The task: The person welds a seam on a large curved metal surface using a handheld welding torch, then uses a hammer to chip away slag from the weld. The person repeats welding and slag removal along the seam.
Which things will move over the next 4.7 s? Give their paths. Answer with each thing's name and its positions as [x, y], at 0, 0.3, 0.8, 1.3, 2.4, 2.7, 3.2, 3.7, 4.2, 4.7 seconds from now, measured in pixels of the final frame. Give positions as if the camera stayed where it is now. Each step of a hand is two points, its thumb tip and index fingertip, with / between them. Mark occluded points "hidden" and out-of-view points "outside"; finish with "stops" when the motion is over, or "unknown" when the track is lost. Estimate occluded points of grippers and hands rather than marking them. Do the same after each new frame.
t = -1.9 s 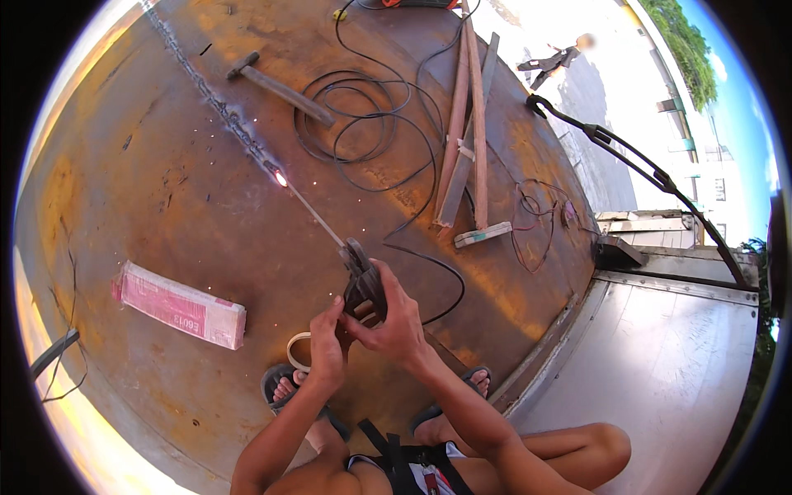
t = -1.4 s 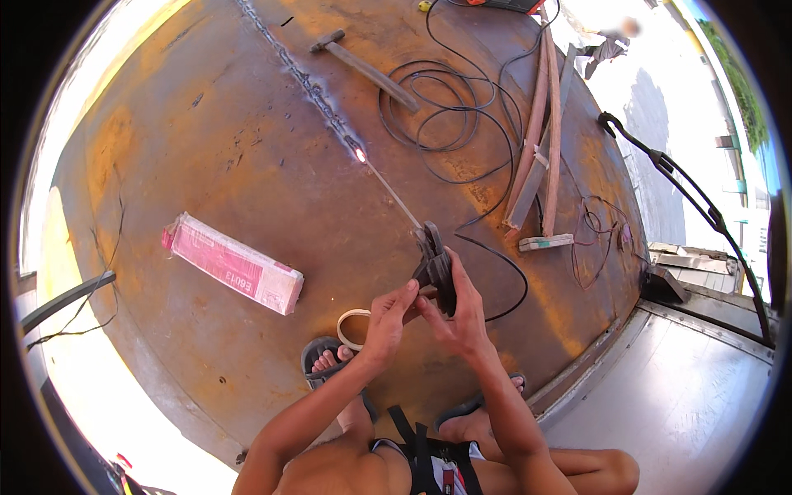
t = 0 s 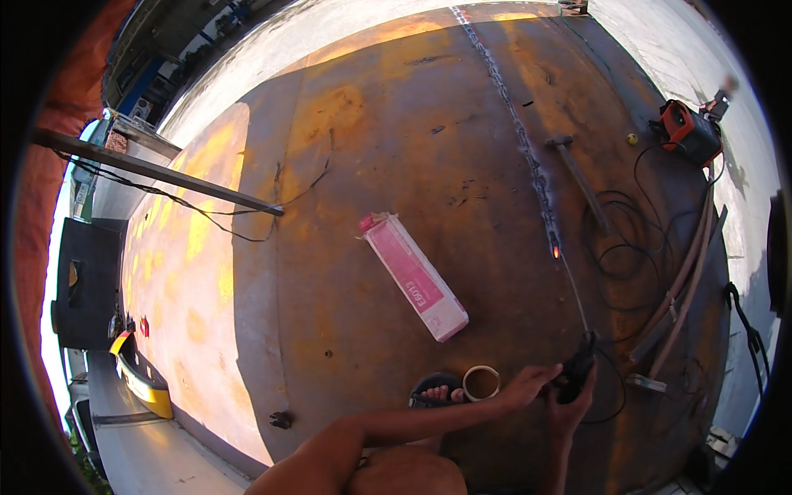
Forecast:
right hand: [547, 383]/[593, 356] [549, 383]/[593, 356] [550, 379]/[595, 353] [545, 370]/[590, 343] [544, 372]/[588, 346] [544, 374]/[590, 348] [546, 375]/[593, 350] [542, 373]/[588, 346] [559, 369]/[588, 351] [555, 377]/[587, 354]

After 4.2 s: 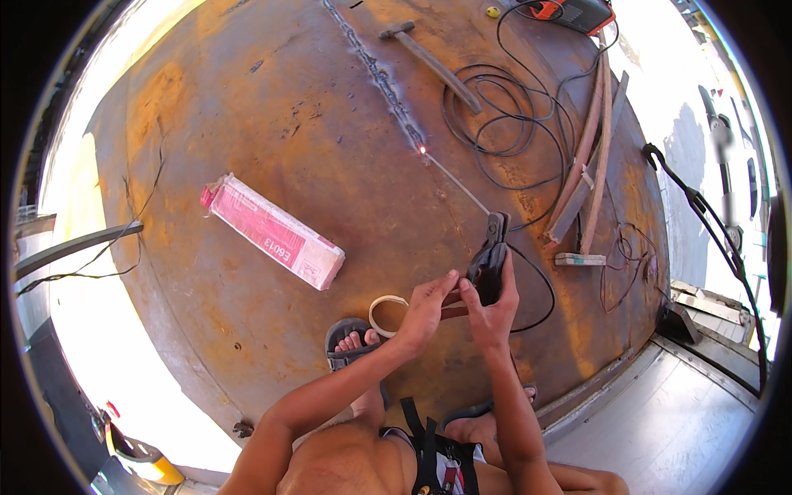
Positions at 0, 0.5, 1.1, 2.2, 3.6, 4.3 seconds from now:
black welding electrode holder with rod: [490, 257] [487, 261] [477, 259] [474, 257] [483, 262] [476, 261]
left hand: [450, 269]/[465, 286] [449, 267]/[470, 272] [443, 267]/[462, 272] [439, 259]/[463, 275] [446, 262]/[456, 300] [445, 262]/[469, 271]
right hand: [466, 277]/[495, 246] [464, 289]/[495, 250] [448, 290]/[493, 242] [446, 287]/[490, 239] [450, 291]/[499, 245] [445, 293]/[492, 244]

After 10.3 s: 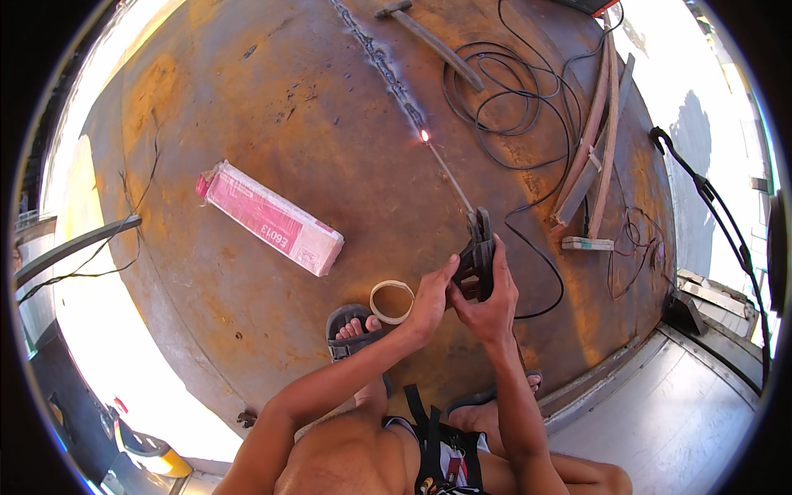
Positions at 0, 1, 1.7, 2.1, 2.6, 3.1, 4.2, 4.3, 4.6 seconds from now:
black welding electrode holder with rod: [480, 250] [505, 255] [480, 253] stops
right hand: [449, 282]/[494, 235] [501, 259]/[499, 248] [452, 283]/[496, 235] stops

